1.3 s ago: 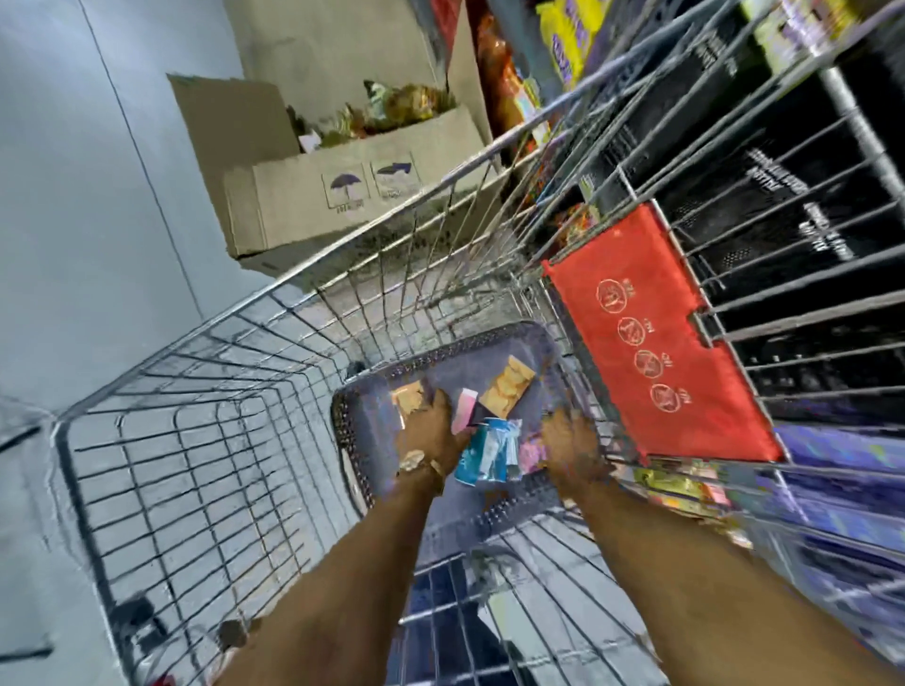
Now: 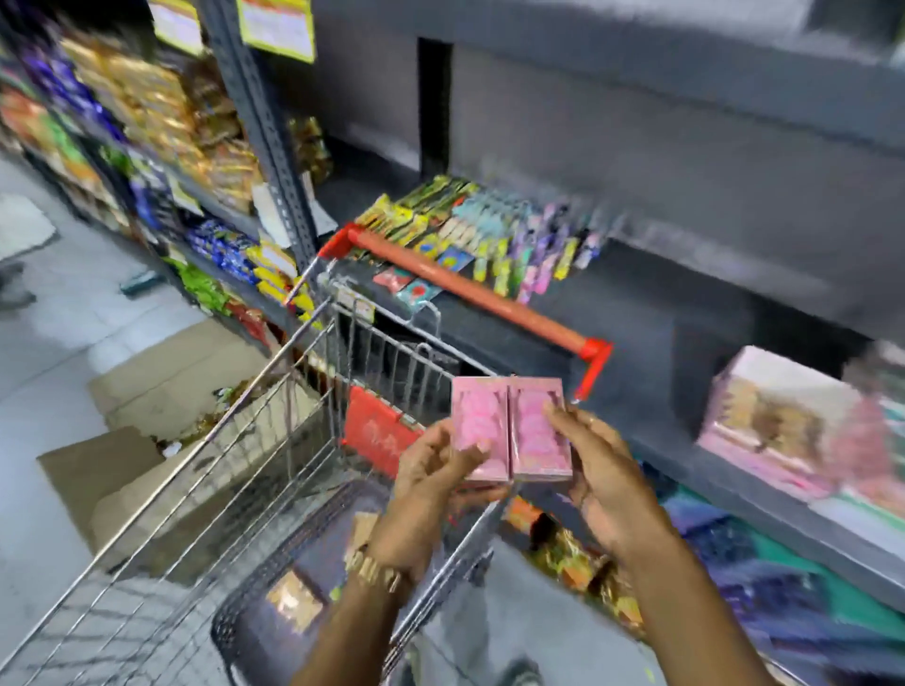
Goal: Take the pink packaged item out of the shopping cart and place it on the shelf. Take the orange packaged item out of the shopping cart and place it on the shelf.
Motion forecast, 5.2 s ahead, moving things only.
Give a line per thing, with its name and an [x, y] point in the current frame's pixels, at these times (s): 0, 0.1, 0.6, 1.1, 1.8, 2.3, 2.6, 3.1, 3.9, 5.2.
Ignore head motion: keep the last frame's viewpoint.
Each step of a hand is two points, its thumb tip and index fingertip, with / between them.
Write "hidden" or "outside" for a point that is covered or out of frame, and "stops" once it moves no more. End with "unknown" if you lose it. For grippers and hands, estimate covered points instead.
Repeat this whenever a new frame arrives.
pink eraser box: [481, 427] [553, 414] [745, 406] [760, 397] [743, 396] [743, 396] [743, 396] [743, 396] [743, 396] hidden
pink eraser box: [539, 427] [613, 424] [802, 436] [824, 423] [802, 420] [802, 420] [802, 420] [802, 420] [802, 420] hidden
orange eraser box: [294, 600] [294, 600] [294, 600] [294, 600] [294, 600] [294, 600] [289, 595] [294, 556] [575, 378] [786, 386]
orange eraser box: [362, 535] [362, 535] [362, 535] [362, 535] [362, 535] [362, 535] [363, 528] [338, 501] [630, 387] [856, 412]
left hand: [502, 457]/[499, 432] [570, 456]/[569, 423] [768, 447]/[742, 379] [732, 410]/[747, 403] [417, 434]/[412, 419] [297, 605]/[269, 611] [311, 588]/[275, 610] [309, 561]/[285, 555] [573, 375]/[571, 345] [733, 405]/[761, 376]
right hand: [554, 417]/[546, 414] [616, 419]/[611, 410] [801, 449]/[804, 416] [818, 453]/[799, 441] [424, 427]/[423, 420] [346, 550]/[362, 544] [334, 555]/[361, 549] [327, 520]/[347, 501] [617, 392]/[636, 375] [825, 452]/[807, 440]

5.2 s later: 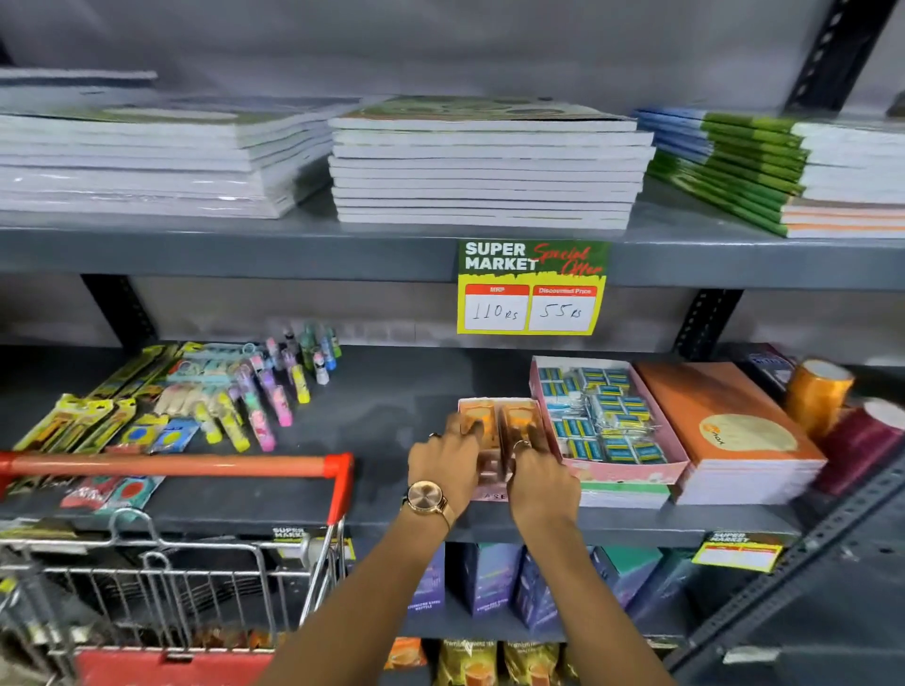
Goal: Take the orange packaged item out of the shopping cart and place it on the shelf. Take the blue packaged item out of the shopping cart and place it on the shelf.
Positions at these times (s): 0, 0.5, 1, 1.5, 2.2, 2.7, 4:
orange eraser box: [520, 426] [485, 442] [485, 442] [485, 442] [485, 442] [485, 442] hidden
bunch of blue packets: outside outside outside outside outside [286, 551] [597, 437]
left hand: [461, 456]/[471, 422] [253, 579]/[244, 525] outside outside outside [229, 547]/[263, 554] [565, 429]/[557, 419]
right hand: [523, 464]/[515, 458] [252, 570]/[252, 522] outside outside outside [324, 568]/[299, 529] [639, 459]/[625, 442]

